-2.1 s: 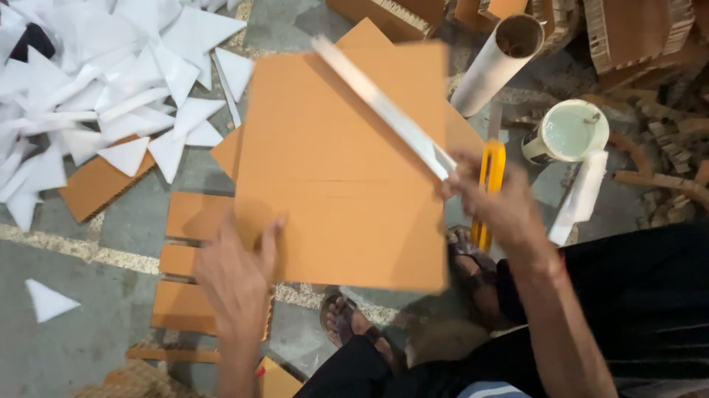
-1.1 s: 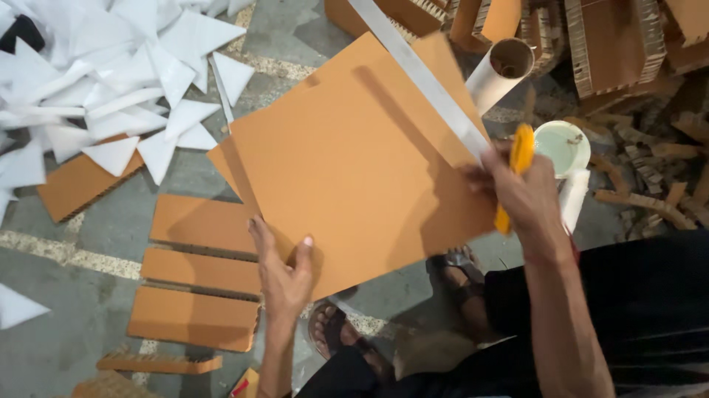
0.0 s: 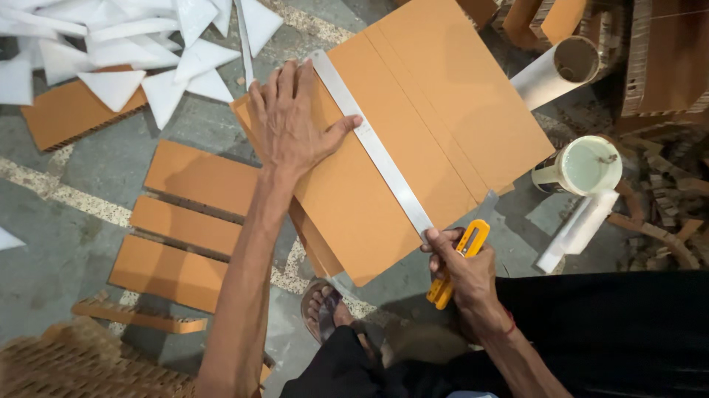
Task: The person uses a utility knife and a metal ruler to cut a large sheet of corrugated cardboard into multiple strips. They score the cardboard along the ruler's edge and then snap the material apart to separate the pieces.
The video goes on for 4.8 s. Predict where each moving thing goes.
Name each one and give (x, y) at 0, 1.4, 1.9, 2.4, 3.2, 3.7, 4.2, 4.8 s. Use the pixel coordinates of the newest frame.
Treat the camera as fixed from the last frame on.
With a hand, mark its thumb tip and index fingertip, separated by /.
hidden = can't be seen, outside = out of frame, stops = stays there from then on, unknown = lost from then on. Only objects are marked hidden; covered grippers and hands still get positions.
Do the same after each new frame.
left hand: (361, 121)/(305, 59) (312, 63)/(281, 57) (299, 64)/(279, 59) (307, 65)/(278, 58) (306, 65)/(281, 60) unknown
right hand: (433, 232)/(435, 242) (440, 232)/(444, 241) stops

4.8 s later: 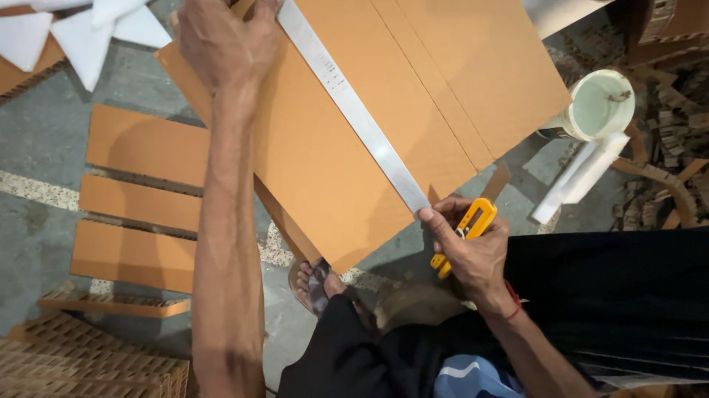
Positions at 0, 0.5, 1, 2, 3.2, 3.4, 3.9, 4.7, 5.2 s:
left hand: outside outside/(254, 5) outside/(257, 3) (314, 21)/outside (340, 54)/outside stops

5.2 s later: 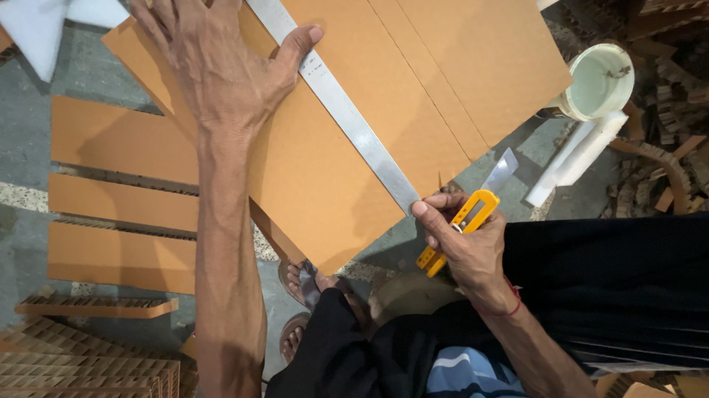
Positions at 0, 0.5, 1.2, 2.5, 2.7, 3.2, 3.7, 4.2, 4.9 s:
left hand: (320, 37)/outside (328, 71)/outside (323, 76)/outside (307, 75)/outside (307, 76)/outside (313, 77)/outside (313, 74)/outside (310, 71)/outside (308, 60)/outside

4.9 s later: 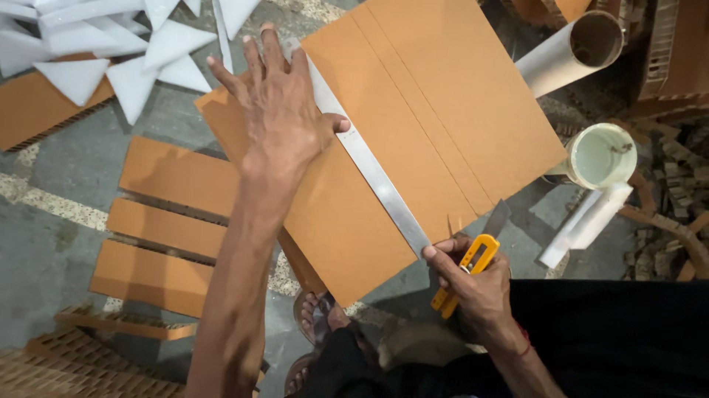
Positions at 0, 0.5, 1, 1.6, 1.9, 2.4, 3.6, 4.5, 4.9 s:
yellow utility knife: (471, 266) (473, 268) (487, 261) (355, 90) (345, 89) (338, 76) (392, 159) (462, 257) (476, 285)
left hand: (348, 127)/(294, 59) (385, 190)/(312, 84) (389, 197)/(313, 87) (391, 192)/(313, 85) (392, 192)/(314, 83) (390, 189)/(311, 78) (386, 185)/(312, 81) (393, 193)/(314, 82) (393, 193)/(317, 83)
right hand: (429, 252)/(436, 254) (430, 251)/(436, 254) (443, 245)/(451, 227) (346, 90)/(337, 59) (334, 89)/(328, 61) (317, 62)/(321, 51) (380, 156)/(368, 126) (461, 276)/(446, 238) (486, 315)/(472, 268)

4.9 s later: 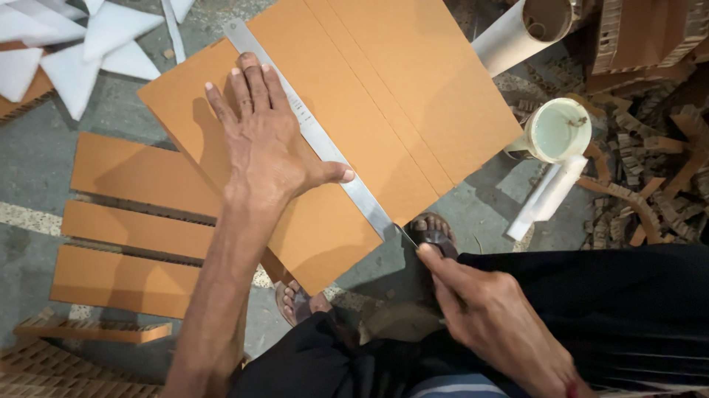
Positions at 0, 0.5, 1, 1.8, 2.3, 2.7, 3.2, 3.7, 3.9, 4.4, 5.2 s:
metal ruler: (311, 130) (311, 132) (358, 102) (387, 59) stops
yellow utility knife: (432, 263) (437, 245) (450, 218) (325, 93) (291, 54) (283, 44) (278, 45) (371, 171) (397, 200) (414, 230) (294, 66)
left hand: (347, 179)/(260, 70) (347, 179)/(257, 69) (383, 137)/(333, 49) (378, 253)/(321, 151) (376, 244)/(320, 148) (375, 242)/(320, 147) (358, 238)/(317, 148) (366, 228)/(313, 143) (365, 228)/(311, 143) (362, 236)/(315, 144) (369, 227)/(319, 141)
right hand: (442, 291)/(427, 248) (405, 246)/(428, 225) (423, 198)/(438, 197) (322, 102)/(316, 61) (282, 53)/(270, 28) (275, 44)/(264, 19) (288, 49)/(271, 33) (370, 176)/(360, 153) (401, 214)/(389, 182) (413, 241)/(410, 216) (288, 70)/(279, 37)

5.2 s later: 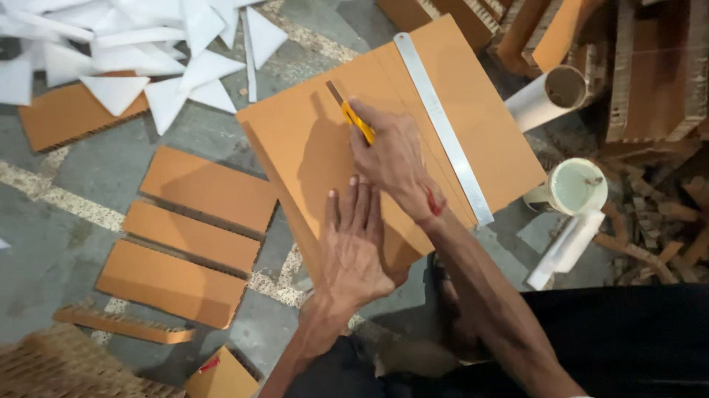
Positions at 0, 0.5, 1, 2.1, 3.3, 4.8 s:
large brown cardboard sheet: (393, 155) (393, 155) (393, 155) (415, 159) (240, 168) (395, 163)
metal ruler: (443, 128) (443, 128) (443, 128) (443, 128) (423, 147) hidden
yellow utility knife: (360, 125) (342, 107) (387, 201) (500, 231) (505, 252) (511, 216)
left hand: (404, 268)/(370, 187) (404, 266)/(369, 186) (400, 269)/(360, 187) (369, 147)/(308, 76) (132, 59)/(117, 107) (342, 84)/(289, 64)
right hand: (355, 127)/(352, 102) (344, 110)/(336, 95) (389, 205)/(381, 187) (480, 230)/(504, 217) (490, 220)/(494, 213) (500, 103)/(460, 127)

